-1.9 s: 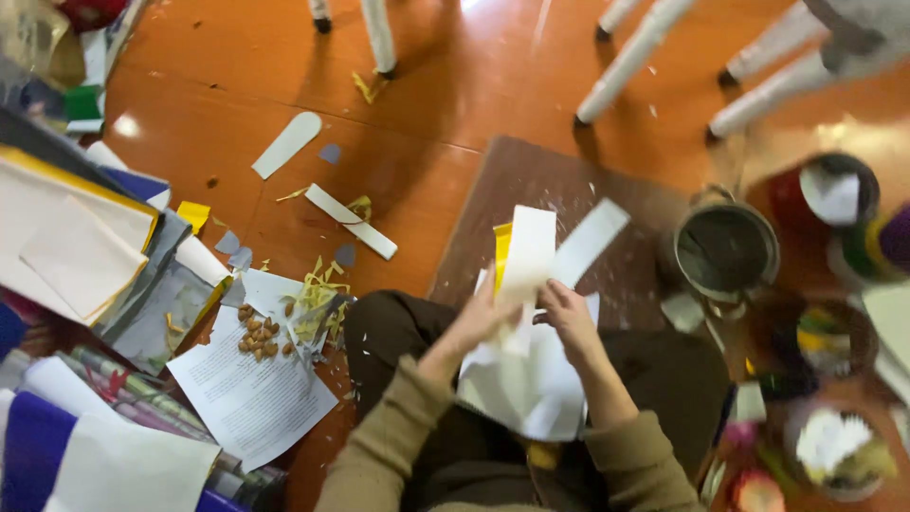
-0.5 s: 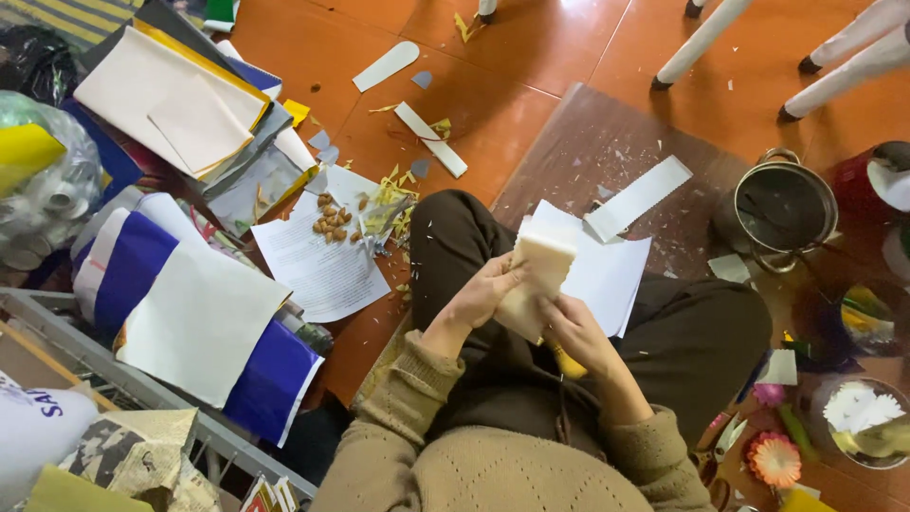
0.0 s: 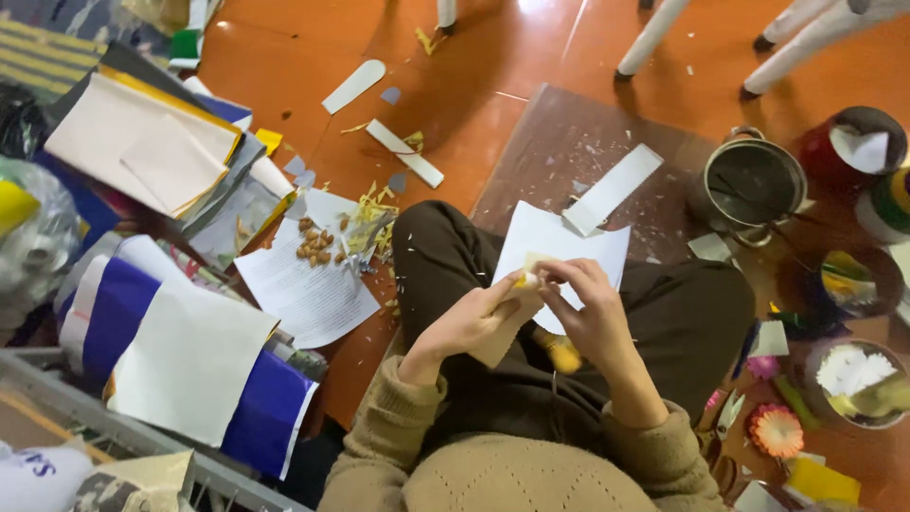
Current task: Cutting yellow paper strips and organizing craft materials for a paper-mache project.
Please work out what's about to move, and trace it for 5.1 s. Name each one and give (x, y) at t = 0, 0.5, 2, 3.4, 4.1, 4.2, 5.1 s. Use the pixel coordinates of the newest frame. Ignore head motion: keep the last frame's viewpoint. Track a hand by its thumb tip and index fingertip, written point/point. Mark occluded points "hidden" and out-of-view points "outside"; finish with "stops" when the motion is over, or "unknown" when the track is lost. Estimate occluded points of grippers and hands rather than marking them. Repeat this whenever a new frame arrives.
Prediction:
yellow paper strip with zigzag edge: (509, 316) (516, 320) (594, 280) (594, 268) (568, 274) (564, 283) (557, 327)
left hand: (517, 305)/(529, 269) (521, 315)/(538, 277) (510, 291)/(519, 285) (507, 262)/(508, 269) (488, 265)/(492, 264) (479, 273)/(489, 265) (519, 311)/(544, 298)
right hand: (541, 289)/(541, 263) (548, 296)/(551, 281) (705, 275)/(703, 274) (693, 271)/(689, 271) (661, 293)/(662, 291) (662, 299)/(660, 293) (637, 311)/(622, 314)

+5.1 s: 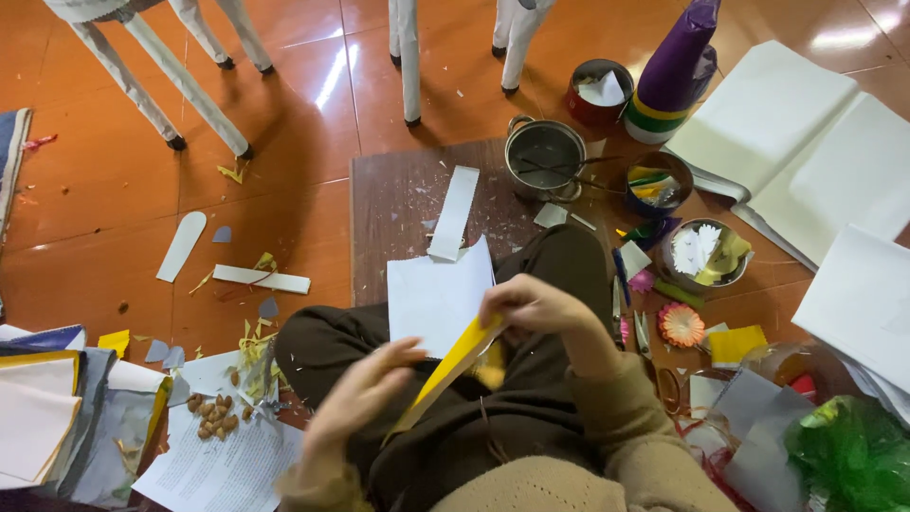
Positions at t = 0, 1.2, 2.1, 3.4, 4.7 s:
yellow paper strip with zigzag edge: (446, 370) (455, 337) (457, 345) (456, 368) (442, 347)
left hand: (408, 376)/(425, 350) (479, 328)/(472, 327) (464, 335)/(475, 321) (466, 324)/(477, 345) (440, 310)/(457, 328)
right hand: (500, 316)/(488, 327) (443, 305)/(450, 297) (444, 300)/(454, 300) (466, 273)/(473, 275) (465, 280)/(463, 276)

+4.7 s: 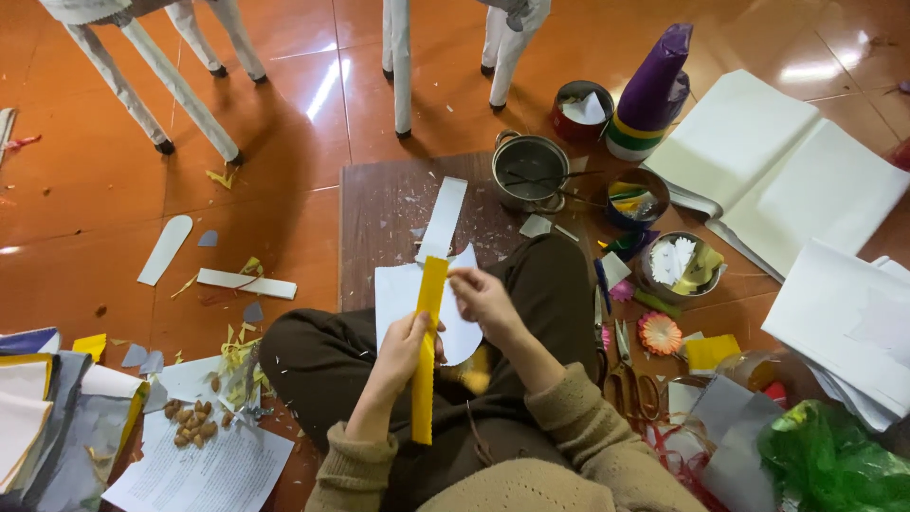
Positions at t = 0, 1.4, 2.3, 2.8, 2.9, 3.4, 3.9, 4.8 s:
yellow paper strip with zigzag edge: (427, 350) (472, 289) (540, 250) (483, 311) (492, 313) (448, 323) (393, 336) (393, 353)
left hand: (425, 313)/(442, 331) (460, 317)/(477, 326) (438, 350)/(452, 355) (460, 355)/(465, 379) (461, 359)/(466, 382) (395, 322)/(392, 313) (356, 298)/(360, 296) (365, 298)/(365, 307)
right hand: (450, 284)/(449, 281) (443, 311)/(450, 318) (493, 265)/(494, 265) (482, 286)/(485, 287) (498, 280)/(505, 287) (526, 322)/(521, 327) (595, 328)/(591, 333) (603, 373)/(615, 354)

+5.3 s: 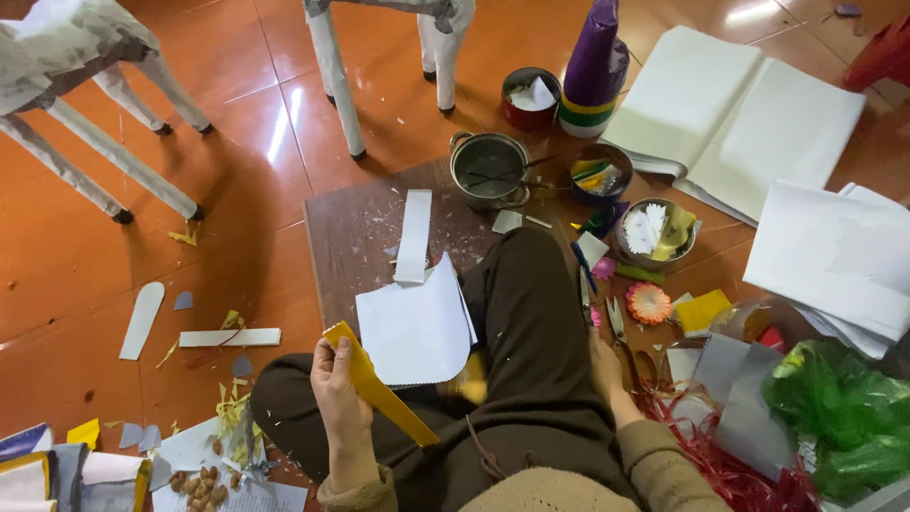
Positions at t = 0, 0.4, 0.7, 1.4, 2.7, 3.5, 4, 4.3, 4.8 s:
yellow paper strip with zigzag edge: (378, 387) (369, 382) (377, 364) (370, 346) (364, 342) (350, 322) (350, 318) (356, 315) (351, 323)
black-handled pinking shears: (589, 316) (587, 312) (560, 289) (323, 405) (331, 394) (316, 403) stops
left hand: (344, 339)/(344, 345) (335, 333)/(338, 341) (348, 311)/(353, 305) (338, 300)/(351, 305) (338, 311)/(355, 327) (330, 318)/(353, 335) (335, 320)/(354, 338) (335, 328)/(361, 344) (328, 326)/(354, 339)
right hand: (589, 350)/(589, 326) (587, 332)/(597, 319) (559, 307)/(578, 277) (406, 416)/(391, 337) (399, 402)/(392, 338) (387, 410)/(379, 349) (396, 419)/(390, 344) (392, 407)/(387, 351) (393, 406)/(385, 352)

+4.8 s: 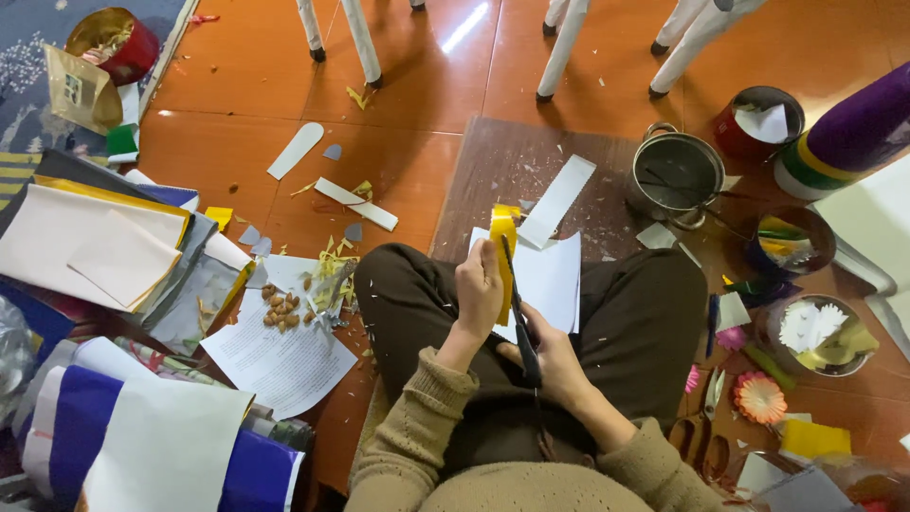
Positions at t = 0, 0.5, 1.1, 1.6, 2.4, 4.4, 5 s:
yellow paper strip with zigzag edge: (503, 253) (494, 241) (518, 246) (508, 247) (469, 260) (348, 302) (348, 302)
black-handled pinking shears: (522, 321) (525, 323) (522, 325) (522, 326) (510, 327) hidden (725, 400)
left hand: (486, 244)/(495, 268) (493, 245)/(494, 266) (492, 247)/(495, 273) (486, 249)/(494, 272) (454, 233)/(478, 240) (374, 215)/(371, 220) (388, 225)/(387, 226)

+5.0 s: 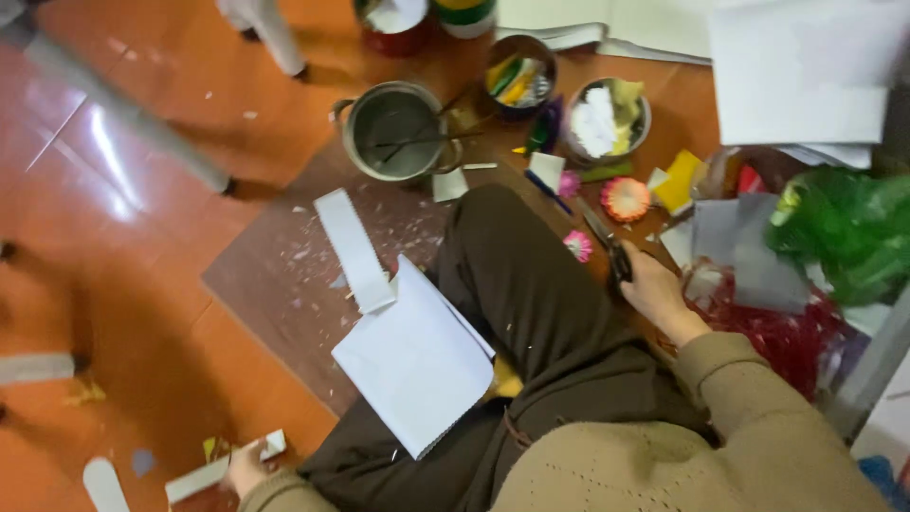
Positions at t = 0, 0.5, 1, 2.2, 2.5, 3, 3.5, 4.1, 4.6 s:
black-handled pinking shears: (609, 247) (612, 296) (597, 277) hidden hidden hidden hidden hidden hidden
gold-handled scissors: (616, 257) (616, 257) (616, 257) (485, 288) (430, 301) (332, 361) (408, 398) (382, 399) (379, 403)
narrow white paper strip: (225, 468) (209, 476) (190, 487) (149, 429) (189, 391) (169, 460) (184, 443) (206, 418) (199, 428)
right hand: (628, 287)/(622, 244) (636, 309)/(616, 283) (607, 308)/(602, 270) (594, 303)/(581, 259) (417, 339)/(400, 283) (324, 408)/(310, 359) (398, 433)/(381, 407) (367, 437)/(362, 407) (374, 430)/(359, 420)

